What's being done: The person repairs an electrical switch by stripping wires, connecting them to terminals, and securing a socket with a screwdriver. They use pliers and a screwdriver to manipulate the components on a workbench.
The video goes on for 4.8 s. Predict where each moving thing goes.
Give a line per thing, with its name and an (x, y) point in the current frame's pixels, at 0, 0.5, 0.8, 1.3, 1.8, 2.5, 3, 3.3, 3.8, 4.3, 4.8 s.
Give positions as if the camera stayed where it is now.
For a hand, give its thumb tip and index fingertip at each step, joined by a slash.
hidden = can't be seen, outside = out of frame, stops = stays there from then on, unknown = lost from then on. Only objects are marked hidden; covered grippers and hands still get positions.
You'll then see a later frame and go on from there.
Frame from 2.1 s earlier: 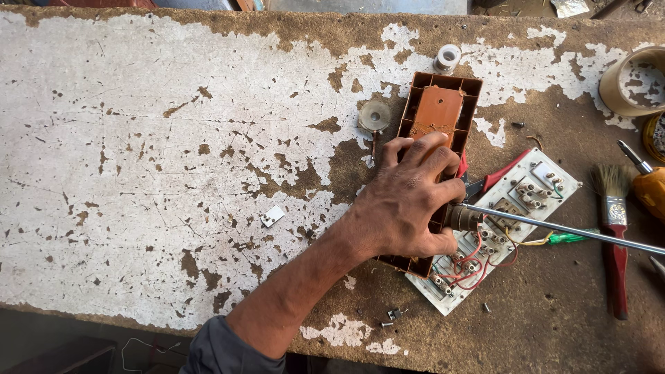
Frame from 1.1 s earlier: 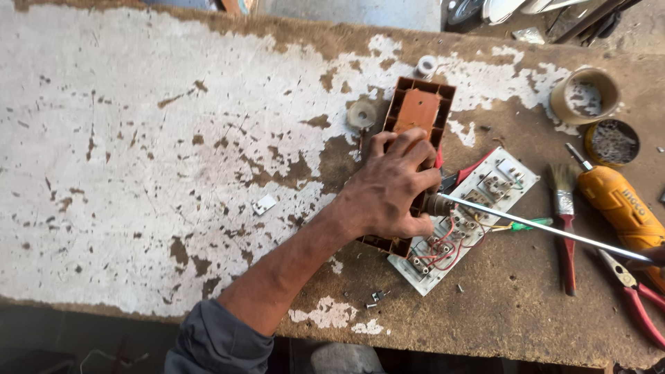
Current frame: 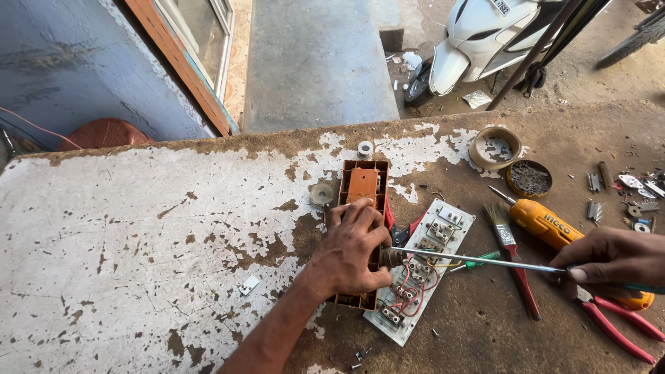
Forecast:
long screwdriver with teal handle: (525, 267) (533, 285) (500, 277) (524, 302) (469, 243) (460, 235) (461, 235) (457, 234) (461, 233) (464, 237) (477, 240)
left hand: (382, 274)/(381, 246) (384, 279)/(385, 251) (387, 277)/(389, 245) (388, 273)/(391, 227) (387, 276)/(392, 226) (389, 273)/(390, 231) (390, 273)/(391, 224) (389, 272)/(390, 227) (389, 273)/(389, 230) stops
right hand: (571, 276)/(556, 280) (580, 293)/(573, 300) (554, 295)/(548, 276) (407, 250)/(404, 244) (411, 259)/(406, 252) (417, 261)/(400, 248) (418, 259)/(404, 247) (417, 263)/(403, 246) (416, 262)/(401, 242) (419, 263)/(401, 244) (414, 256)/(400, 246)

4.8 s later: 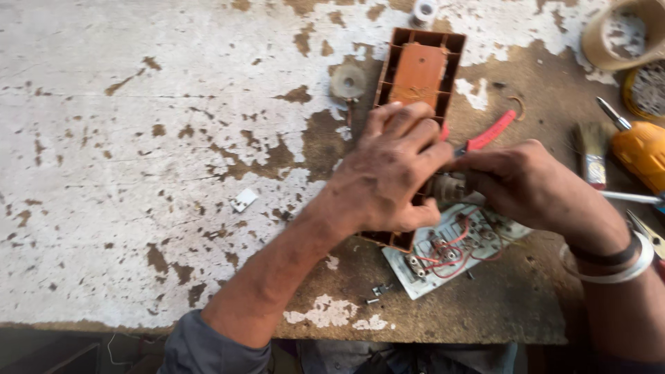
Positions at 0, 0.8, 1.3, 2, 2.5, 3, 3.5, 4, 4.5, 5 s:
orange plastic switch box with bulb socket: (410, 139) (451, 122) (439, 129) (437, 128) (440, 133) (438, 135) (440, 135) (438, 137) stops
long screwdriver with teal handle: (615, 195) outside outside stops
small green tester screwdriver: hidden hidden hidden (630, 120) (472, 130) (482, 140) (478, 150) (475, 146) (466, 156) (468, 154)
white switch panel with wires: (473, 231) (501, 217) (472, 211) (478, 224) stops
left hand: (431, 205)/(444, 156) (425, 184)/(437, 152) (420, 183)/(432, 153) (416, 177)/(429, 146) (416, 176)/(434, 137) (414, 182)/(427, 150) (414, 190)/(438, 152) (419, 187)/(437, 151) stops
right hand: (466, 185)/(449, 171) (598, 129)/(597, 113) (571, 229)/(569, 181) (612, 141)/(623, 106) (475, 147)/(464, 116) (478, 164)/(467, 142) (474, 169)/(473, 155) (469, 161)/(484, 152) (471, 170)/(475, 152) (464, 173)/(447, 142)

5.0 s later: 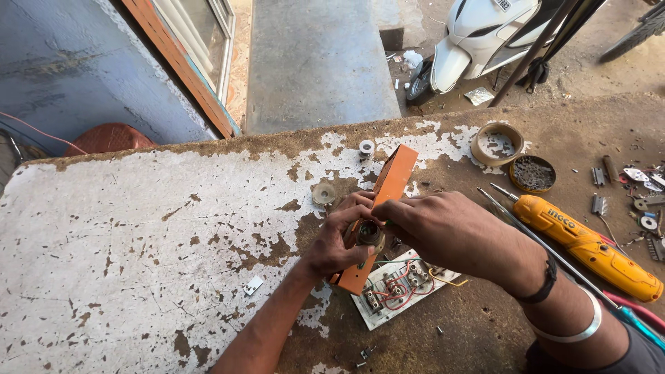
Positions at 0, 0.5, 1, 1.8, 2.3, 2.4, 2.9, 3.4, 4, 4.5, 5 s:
right hand: (387, 234)/(374, 216) (381, 230)/(380, 211) (418, 182)/(428, 222) (411, 190)/(423, 216) (406, 206)/(429, 221) (405, 210)/(429, 222) (381, 233)/(384, 217) (391, 235)/(400, 224) (389, 229)/(407, 223) stops

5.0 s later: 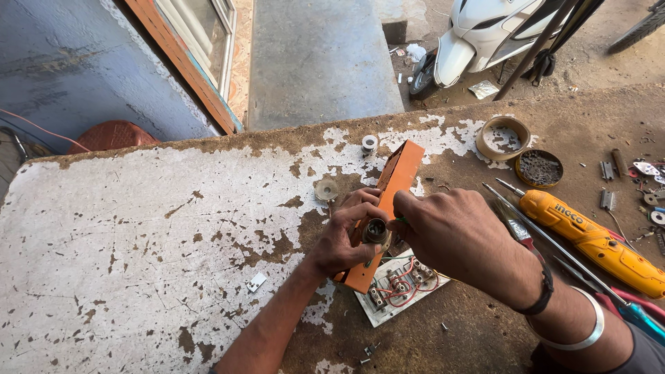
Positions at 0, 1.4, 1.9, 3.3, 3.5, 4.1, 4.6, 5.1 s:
right hand: (393, 227)/(412, 219) (375, 209)/(381, 214) (398, 226)/(407, 217) stops

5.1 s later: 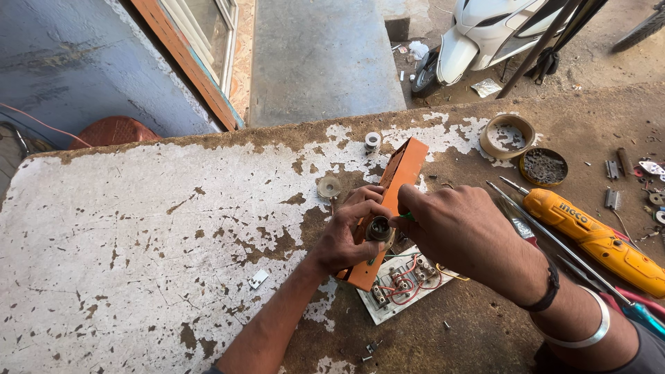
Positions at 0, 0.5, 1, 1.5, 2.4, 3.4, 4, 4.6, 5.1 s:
right hand: (398, 227)/(414, 213) (400, 232)/(414, 214) (399, 229)/(415, 217) (401, 229)/(409, 218) (404, 232)/(409, 217) (397, 232)/(408, 218) (396, 229)/(410, 215) (407, 239)/(412, 225) (399, 238)/(417, 227)

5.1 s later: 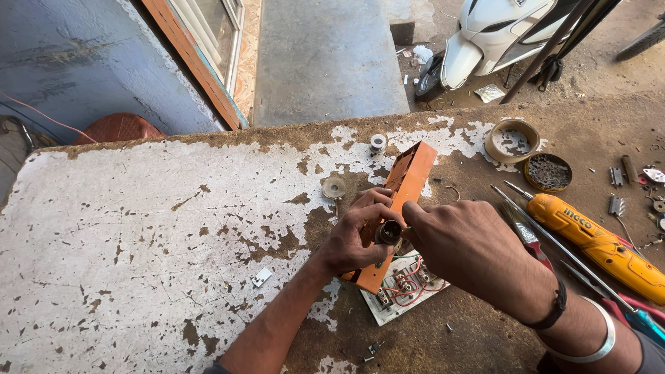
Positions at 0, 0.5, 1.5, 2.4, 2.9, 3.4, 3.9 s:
right hand: (405, 239)/(423, 229) (418, 233)/(423, 223) (425, 233)/(431, 236) (413, 228)/(425, 224) (421, 234)/(424, 222) (417, 231)/(423, 219) (411, 228)/(421, 217)

